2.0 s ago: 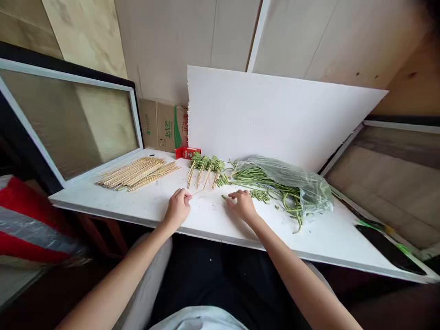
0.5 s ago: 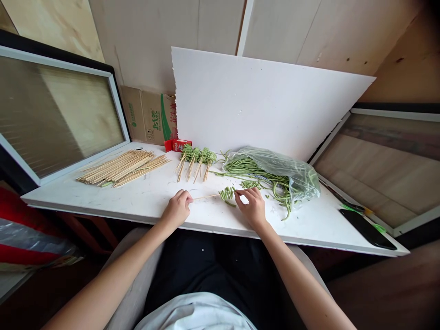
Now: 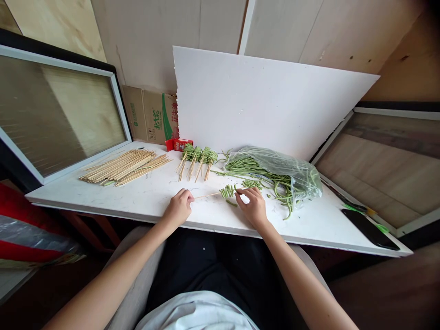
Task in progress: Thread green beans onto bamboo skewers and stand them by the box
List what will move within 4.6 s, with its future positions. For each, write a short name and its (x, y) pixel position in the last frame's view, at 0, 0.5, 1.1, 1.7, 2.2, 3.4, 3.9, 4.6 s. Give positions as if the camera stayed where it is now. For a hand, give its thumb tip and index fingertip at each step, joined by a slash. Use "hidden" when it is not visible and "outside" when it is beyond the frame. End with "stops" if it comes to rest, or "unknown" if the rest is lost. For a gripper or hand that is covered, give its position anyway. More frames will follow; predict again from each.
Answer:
short green bean piece: (237, 191) (250, 188) (250, 190) stops
right hand: (237, 193)/(234, 191) (254, 186)/(249, 186) (253, 186)/(247, 188) (252, 186)/(247, 188) (249, 189)/(246, 191) stops

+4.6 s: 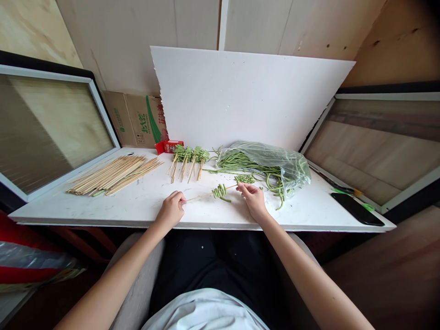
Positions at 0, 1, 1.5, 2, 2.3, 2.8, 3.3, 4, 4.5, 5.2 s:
short green bean piece: (239, 185) (226, 185) (224, 179) (227, 183) stops
short green bean piece: (225, 200) (225, 200) (226, 198) (243, 184) stops
right hand: (240, 183)/(237, 187) (233, 184)/(229, 188) (228, 196)/(227, 198) (246, 184)/(243, 186) (246, 183)/(245, 188) (246, 183)/(244, 189) (246, 183)/(244, 189) (243, 183)/(241, 187) (244, 182)/(241, 185) (243, 181)/(239, 184)

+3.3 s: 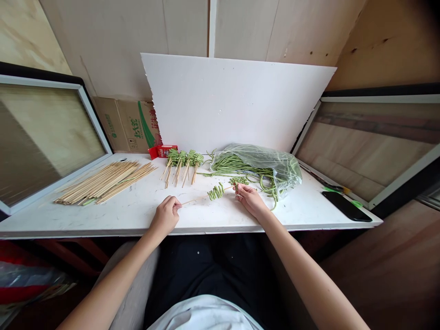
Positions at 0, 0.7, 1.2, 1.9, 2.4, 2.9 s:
short green bean piece: (236, 188) (234, 187) (235, 187) (234, 186) (224, 187) (223, 184)
right hand: (239, 186)/(237, 191) (236, 186)/(234, 189) (237, 185)/(234, 187) (236, 183)/(232, 186) (226, 189)/(224, 194) (238, 181)/(228, 184)

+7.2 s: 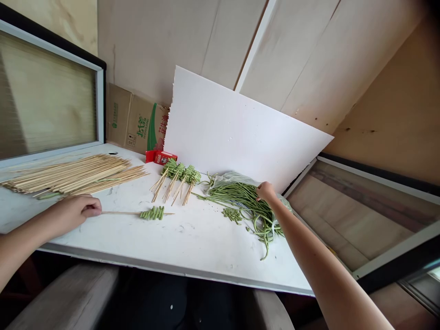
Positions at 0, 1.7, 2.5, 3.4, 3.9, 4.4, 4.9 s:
bamboo skewer with green bean pieces: (137, 214) (135, 215) (106, 239) stops
whole long green bean: hidden (302, 125) (266, 177) (202, 255) (206, 268) (215, 280) (218, 278)
left hand: (102, 207)/(95, 213) (107, 209)/(99, 212) (169, 235)/(168, 224) (196, 190)/(199, 191) (195, 204)/(198, 206) (201, 215)/(204, 219) (204, 220)/(209, 216)
right hand: (257, 191)/(257, 193) (302, 108)/(301, 110) (265, 170)/(262, 169) (197, 256)/(200, 251) (196, 255)/(198, 251) (199, 254)/(201, 251) (202, 253)/(202, 250)

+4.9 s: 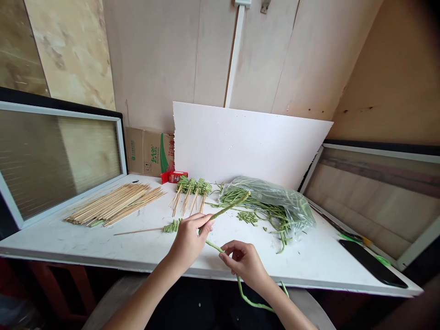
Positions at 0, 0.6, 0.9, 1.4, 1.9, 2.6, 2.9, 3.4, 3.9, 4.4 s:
whole long green bean: (237, 272) (200, 231) (195, 200) (152, 215) (173, 268) (172, 255) (194, 271) (178, 217) (135, 205) (176, 207)
left hand: (215, 222)/(219, 218) (159, 182)/(159, 176) (149, 163)/(149, 161) (173, 144)/(175, 141) (214, 206)/(218, 203) (220, 228)/(227, 222) (218, 226)/(226, 220) (209, 156)/(205, 148) (219, 119)/(206, 114) (226, 218)/(231, 218)
right hand: (220, 253)/(222, 253) (243, 258)/(249, 268) (268, 218)/(262, 219) (211, 230)/(212, 229) (215, 230)/(211, 228) (238, 220)/(238, 228) (238, 221)/(236, 220) (243, 218)/(238, 212) (266, 208)/(259, 204) (273, 212)/(269, 210)

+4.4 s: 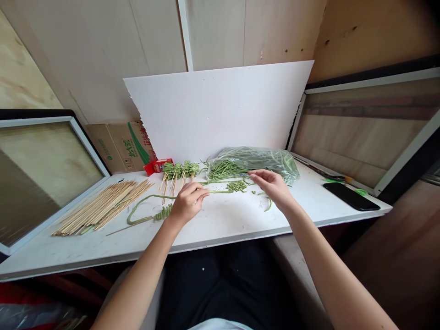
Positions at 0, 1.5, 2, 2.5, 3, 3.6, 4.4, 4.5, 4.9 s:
whole long green bean: (150, 196) (155, 207) stops
green bean stem tip: hidden hidden hidden hidden (216, 196) (215, 194) (248, 185) (248, 183) hidden
left hand: (206, 193)/(211, 192) (210, 206)/(210, 205) (213, 205)/(215, 201) (214, 206)/(215, 202) (213, 205)/(213, 206) (212, 203)/(213, 204) (213, 204)/(213, 201) (213, 206)/(213, 201) (215, 208)/(210, 196)
right hand: (251, 175)/(249, 174) (217, 199)/(218, 202) (214, 201)/(214, 204) (214, 201)/(214, 205) (213, 200)/(212, 206) (213, 199)/(211, 205) (249, 188)/(248, 186) (249, 183)/(248, 182) (219, 205)/(216, 193)

